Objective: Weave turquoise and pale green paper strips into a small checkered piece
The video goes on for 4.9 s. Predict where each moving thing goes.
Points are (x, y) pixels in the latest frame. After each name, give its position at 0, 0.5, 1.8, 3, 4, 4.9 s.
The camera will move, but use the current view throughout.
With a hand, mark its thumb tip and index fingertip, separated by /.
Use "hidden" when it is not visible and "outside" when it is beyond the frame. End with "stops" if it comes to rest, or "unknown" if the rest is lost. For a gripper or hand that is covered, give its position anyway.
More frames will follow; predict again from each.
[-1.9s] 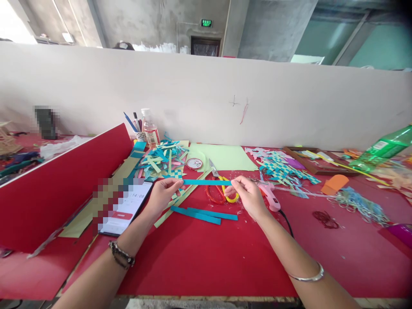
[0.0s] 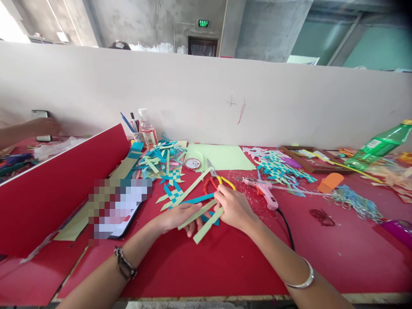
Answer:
pale green paper strip: (206, 220) (204, 230) (205, 206) (208, 199) (209, 200) (204, 188)
left hand: (202, 204)/(207, 222) (213, 232)/(203, 241) (202, 202)/(200, 209) (198, 195)/(197, 202) (197, 196)/(197, 205) (187, 185)/(189, 191)
right hand: (219, 202)/(219, 204) (214, 204)/(218, 208) (212, 202)/(216, 209) (211, 203)/(213, 209) (211, 204)/(211, 208) (223, 190)/(224, 196)

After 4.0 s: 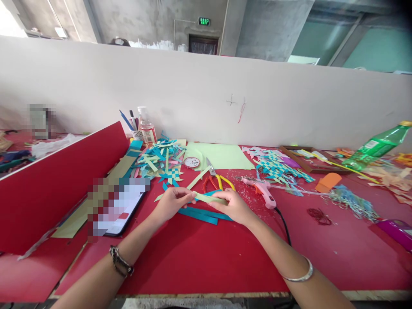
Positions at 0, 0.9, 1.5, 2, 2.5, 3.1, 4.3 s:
pale green paper strip: (207, 198) (203, 187) (205, 180) (205, 180) (197, 205) (194, 211) (196, 214)
pale green paper strip: (196, 179) (196, 179) (196, 179) (196, 179) (194, 184) (165, 166) (212, 220)
left hand: (196, 194)/(195, 203) (185, 183)/(187, 190) (183, 181)/(184, 186) (183, 179)/(186, 184) (181, 196)/(182, 195) (167, 175)/(167, 175) (208, 212)/(214, 214)
right hand: (210, 203)/(210, 206) (222, 188)/(223, 195) (232, 178)/(227, 181) (235, 178)/(229, 179) (219, 190)/(216, 199) (211, 204)/(206, 200) (218, 196)/(213, 194)

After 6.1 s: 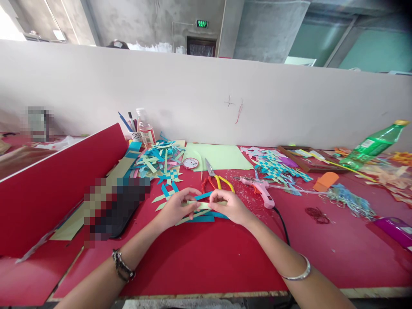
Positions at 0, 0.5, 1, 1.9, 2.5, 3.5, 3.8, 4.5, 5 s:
pale green paper strip: (192, 216) (192, 216) (192, 216) (192, 216) (192, 216) (209, 212) (189, 201) (191, 196) (191, 196)
pale green paper strip: (202, 205) (204, 201) (206, 198) (202, 184) (205, 183) (221, 176) (217, 207) (193, 254) (183, 194)
folded turquoise paper strip: (201, 220) (201, 220) (201, 220) (201, 220) (201, 220) (161, 226) (162, 224) (164, 218) (164, 218)
folded turquoise paper strip: (218, 215) (218, 215) (218, 215) (218, 215) (218, 215) (218, 215) (211, 211) (205, 212) (198, 214)
left hand: (202, 204)/(200, 196) (198, 199)/(197, 199) (196, 195)/(197, 202) (183, 183)/(184, 189) (184, 183)/(185, 188) (207, 248)/(216, 223) (190, 232)/(195, 212) (207, 232)/(207, 241) (186, 180)/(187, 188)
right hand: (209, 204)/(212, 205) (209, 202)/(208, 206) (210, 199)/(217, 206) (222, 185)/(222, 193) (230, 179)/(231, 194) (245, 174)/(248, 190) (256, 188)/(250, 201) (206, 209)/(209, 217) (200, 185)/(195, 179)

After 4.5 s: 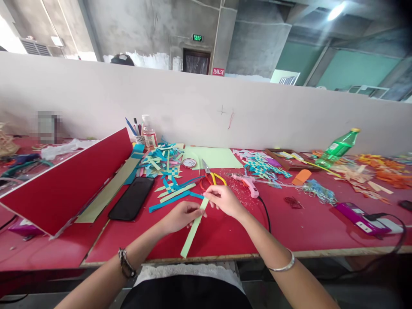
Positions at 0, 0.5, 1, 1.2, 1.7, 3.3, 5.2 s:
folded turquoise paper strip: (196, 196) (196, 196) (204, 170) (208, 174) (213, 181) hidden (202, 188)
pale green paper strip: (195, 227) (186, 185) (181, 195) (186, 194) (193, 186) hidden (186, 171)
left hand: (206, 210)/(206, 219) (188, 174)/(189, 181) (188, 180)/(187, 178) (185, 181)/(183, 180) (184, 174)/(186, 183) (188, 184)/(185, 191) unknown
right hand: (205, 193)/(207, 200) (199, 179)/(195, 175) (207, 172)/(202, 170) (215, 166)/(213, 166) (224, 169)/(221, 164) (187, 192)/(177, 187) (204, 184)/(202, 183)

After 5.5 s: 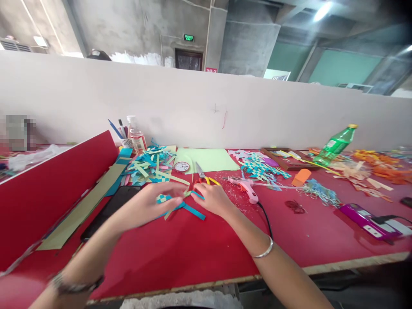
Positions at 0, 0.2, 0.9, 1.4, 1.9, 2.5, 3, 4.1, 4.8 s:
folded turquoise paper strip: (196, 195) (198, 199) (196, 215) (184, 196) (181, 226) (184, 229) (217, 198) (191, 186) (189, 188)
pale green paper strip: (175, 179) (175, 179) (171, 195) (164, 171) (175, 181) (176, 181) (173, 172) (185, 181) (184, 178)
left hand: (179, 198)/(177, 188) (187, 195)/(180, 188) (181, 178)/(184, 178) (165, 171)/(167, 172) (171, 185)/(170, 177) (169, 184)/(168, 192) (171, 184)/(169, 187) (177, 189)/(181, 179) (176, 189)/(179, 180)
right hand: (193, 194)/(195, 191) (194, 190)/(196, 192) (195, 191)/(196, 192) (197, 192)/(197, 190) (190, 205)/(190, 206) (193, 213)/(190, 212) (217, 173)/(217, 171) (190, 196)/(187, 182) (184, 199)/(185, 180)

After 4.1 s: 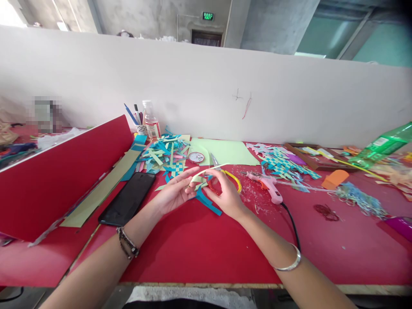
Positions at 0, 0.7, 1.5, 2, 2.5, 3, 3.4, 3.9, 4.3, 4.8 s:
folded turquoise paper strip: (210, 178) (207, 179) (227, 195) (222, 198) (220, 191) (221, 179) (224, 174) stops
left hand: (194, 180)/(198, 169) (193, 179)/(196, 169) (197, 181)/(201, 179) (196, 180)/(203, 182) (196, 181)/(204, 178) (189, 175)/(195, 176) (187, 173)/(194, 172) (186, 172)/(192, 178) (184, 170)/(189, 174) (186, 173)/(192, 176)
right hand: (207, 188)/(205, 172) (201, 190)/(203, 170) (215, 179)/(211, 174) (220, 174)/(216, 171) (225, 170)/(223, 170) (238, 163)/(239, 161) (243, 161)/(244, 160) stops

